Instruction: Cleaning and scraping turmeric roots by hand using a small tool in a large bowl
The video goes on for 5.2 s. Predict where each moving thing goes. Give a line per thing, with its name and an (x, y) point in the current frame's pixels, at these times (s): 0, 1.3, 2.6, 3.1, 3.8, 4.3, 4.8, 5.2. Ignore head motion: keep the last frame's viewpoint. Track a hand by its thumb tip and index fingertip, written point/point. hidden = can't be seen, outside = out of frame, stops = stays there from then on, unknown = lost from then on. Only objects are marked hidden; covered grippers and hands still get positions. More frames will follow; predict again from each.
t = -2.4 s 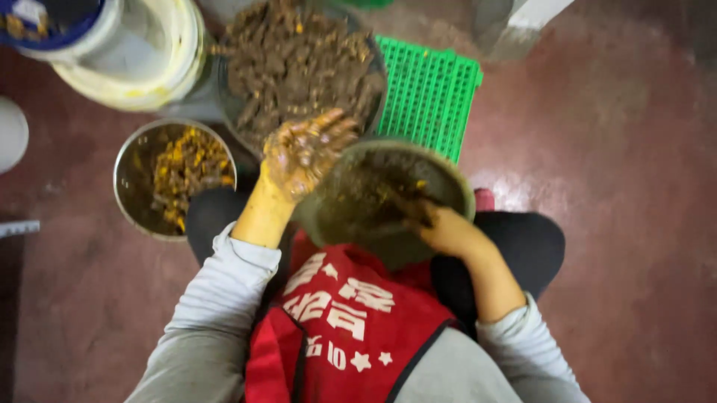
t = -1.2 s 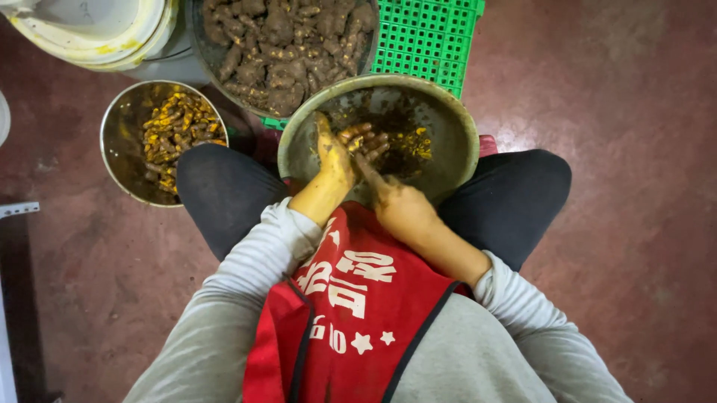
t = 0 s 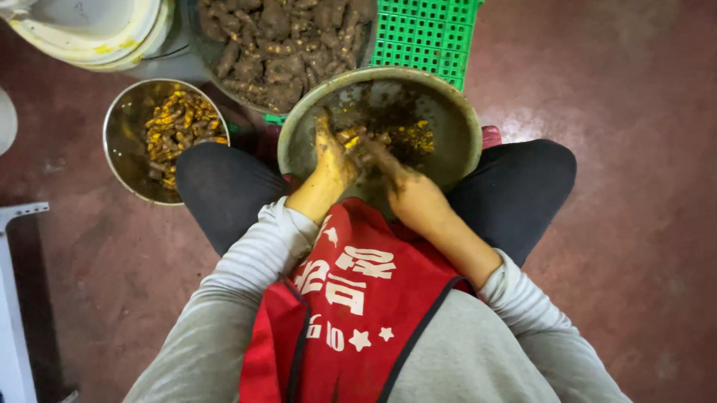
muddy turmeric root: (354, 143) (348, 138) (366, 156) (363, 157) (366, 158) (364, 151) stops
small knife: (373, 151) (357, 164) (377, 137) (383, 150) (386, 145) (379, 157) (385, 151) (387, 144)
left hand: (321, 112)/(368, 126) (328, 115)/(354, 126) (369, 141)/(371, 135) (369, 140)/(371, 135) (367, 136)/(372, 130) (362, 132)/(369, 126) stops
right hand: (378, 183)/(368, 158) (373, 195)/(356, 167) (369, 164)/(386, 147) (379, 165)/(386, 151) (365, 174)/(384, 147) (363, 177)/(378, 150) (365, 170)/(378, 148) (370, 172)/(388, 140)

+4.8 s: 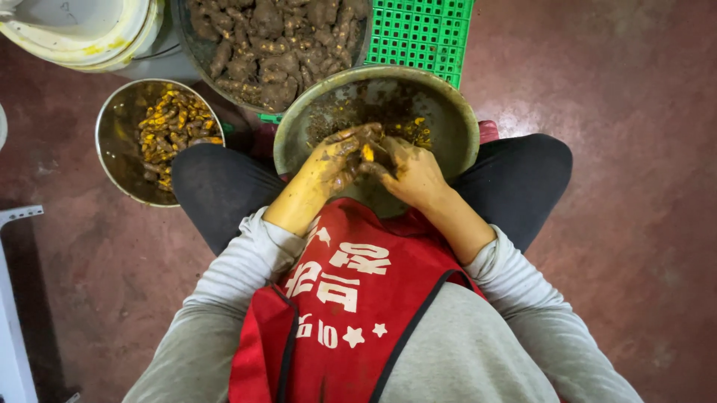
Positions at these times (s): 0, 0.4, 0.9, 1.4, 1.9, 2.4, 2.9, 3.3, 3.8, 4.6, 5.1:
small knife: (382, 150) (384, 143) (379, 137) (370, 140) (379, 125) (376, 128) (381, 131) (373, 137) (369, 145) stops
left hand: (362, 130)/(370, 124) (363, 127)/(371, 123) (357, 125)/(360, 123) (371, 145)/(374, 123) (374, 148)/(374, 129) (371, 146)/(372, 131) (370, 146)/(375, 133) (375, 147)/(377, 131) (372, 149)/(372, 134) (375, 155)/(376, 144) (360, 146)/(368, 141)
right hand: (362, 169)/(376, 147) (367, 172)/(385, 139) (382, 147)/(378, 129) (379, 153)/(382, 111) (383, 144)/(379, 113) (379, 145)/(378, 122) (383, 144)/(384, 124) (377, 151)/(377, 118) (376, 152)/(376, 123) (377, 155)/(375, 132) (377, 153)/(374, 129)

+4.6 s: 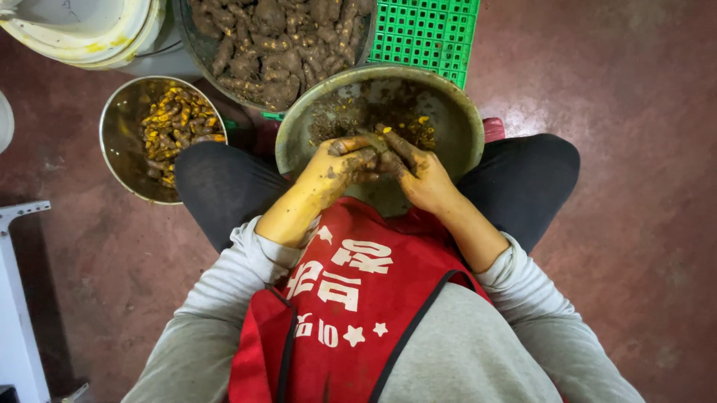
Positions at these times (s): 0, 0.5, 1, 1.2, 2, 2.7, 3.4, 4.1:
small knife: (375, 142) (375, 143) (371, 147) (373, 142) (373, 147) (376, 134) (375, 146) (388, 126)
left hand: (377, 154)/(378, 142) (362, 144)/(371, 140) (362, 145)/(368, 143) (368, 148)/(371, 145) (369, 146)/(371, 134) (383, 158)/(383, 142) (374, 145)/(374, 133) (383, 147)/(385, 134)
right hand: (379, 154)/(377, 131) (380, 152)/(376, 128) (375, 158)/(374, 132) (378, 155)/(376, 133) (379, 156)/(380, 127) (381, 150)/(378, 131) (382, 152)/(382, 126) (393, 141)/(388, 127)

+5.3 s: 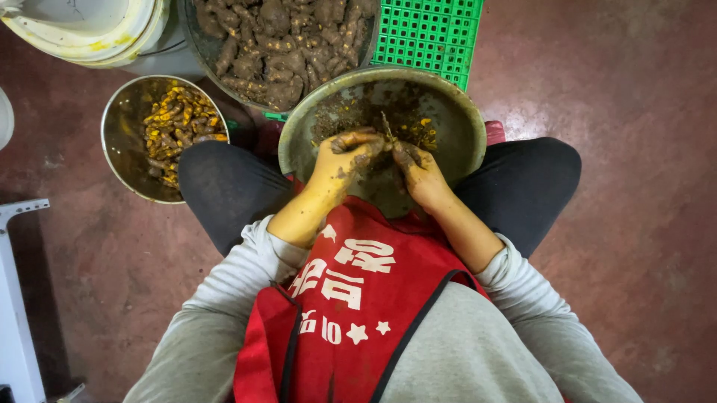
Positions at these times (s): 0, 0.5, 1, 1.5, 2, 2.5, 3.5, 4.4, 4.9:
muddy turmeric root: (379, 150) (374, 148) (374, 149) (365, 155) (368, 156) (370, 156) (372, 160) stops
small knife: (388, 129) (383, 137) (380, 140) (377, 149) (375, 148) (381, 140) (381, 144) (373, 150) (373, 147)
right hand: (388, 145)/(379, 152) (389, 151)/(383, 158) (382, 155)/(379, 158) (382, 158)/(383, 128) (380, 160)/(380, 121) (384, 157)/(380, 121) (384, 158)/(381, 120) (379, 162)/(379, 122) (381, 160)/(377, 126)

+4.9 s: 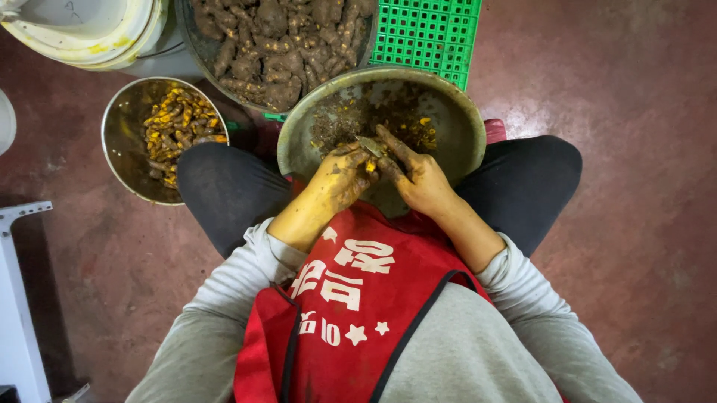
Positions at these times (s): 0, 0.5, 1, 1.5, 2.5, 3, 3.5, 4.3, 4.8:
small knife: (372, 148) (372, 148) (376, 143) (377, 145) (375, 152) (381, 138) (378, 146) (385, 153) (387, 136)
left hand: (374, 148)/(380, 145) (381, 147)/(383, 144) (370, 171)/(384, 149) (381, 150)/(386, 142) (378, 149)/(383, 140) (378, 145)/(383, 137) (375, 148)/(380, 138) (374, 147)/(380, 137) (368, 144)/(373, 133)
right hand: (380, 161)/(376, 126) (379, 162)/(380, 120) (382, 155)/(377, 128) (382, 158)/(379, 130) (382, 159)/(380, 123) (385, 155)/(380, 122) (382, 165)/(379, 127) (382, 162)/(374, 131) (391, 150)/(383, 136)

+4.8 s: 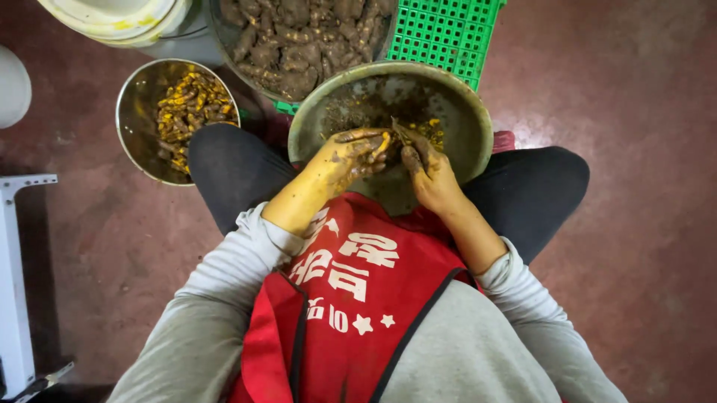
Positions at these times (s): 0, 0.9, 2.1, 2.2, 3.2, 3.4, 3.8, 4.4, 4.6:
muddy turmeric root: (380, 147) (384, 154) (381, 158) (383, 159) (379, 155) (376, 156) (379, 157) (381, 163) (383, 163)
small knife: (401, 133) (398, 151) (397, 159) (401, 152) (404, 140) (400, 141) (395, 160) stops
left hand: (381, 141)/(386, 131) (388, 137)/(390, 131) (380, 142)/(378, 136) (382, 143)/(379, 138) (386, 141)/(388, 135) (386, 139)/(388, 133) (384, 139)/(382, 139) (382, 144)/(377, 146) (381, 147)/(375, 149)
right hand: (404, 147)/(397, 133) (383, 172)/(396, 155) (384, 171)/(397, 161) (381, 174)/(396, 157) (381, 158)/(387, 162) (385, 159)/(391, 161) (387, 174)/(397, 158) (379, 176)/(397, 158) (387, 177)/(398, 162)

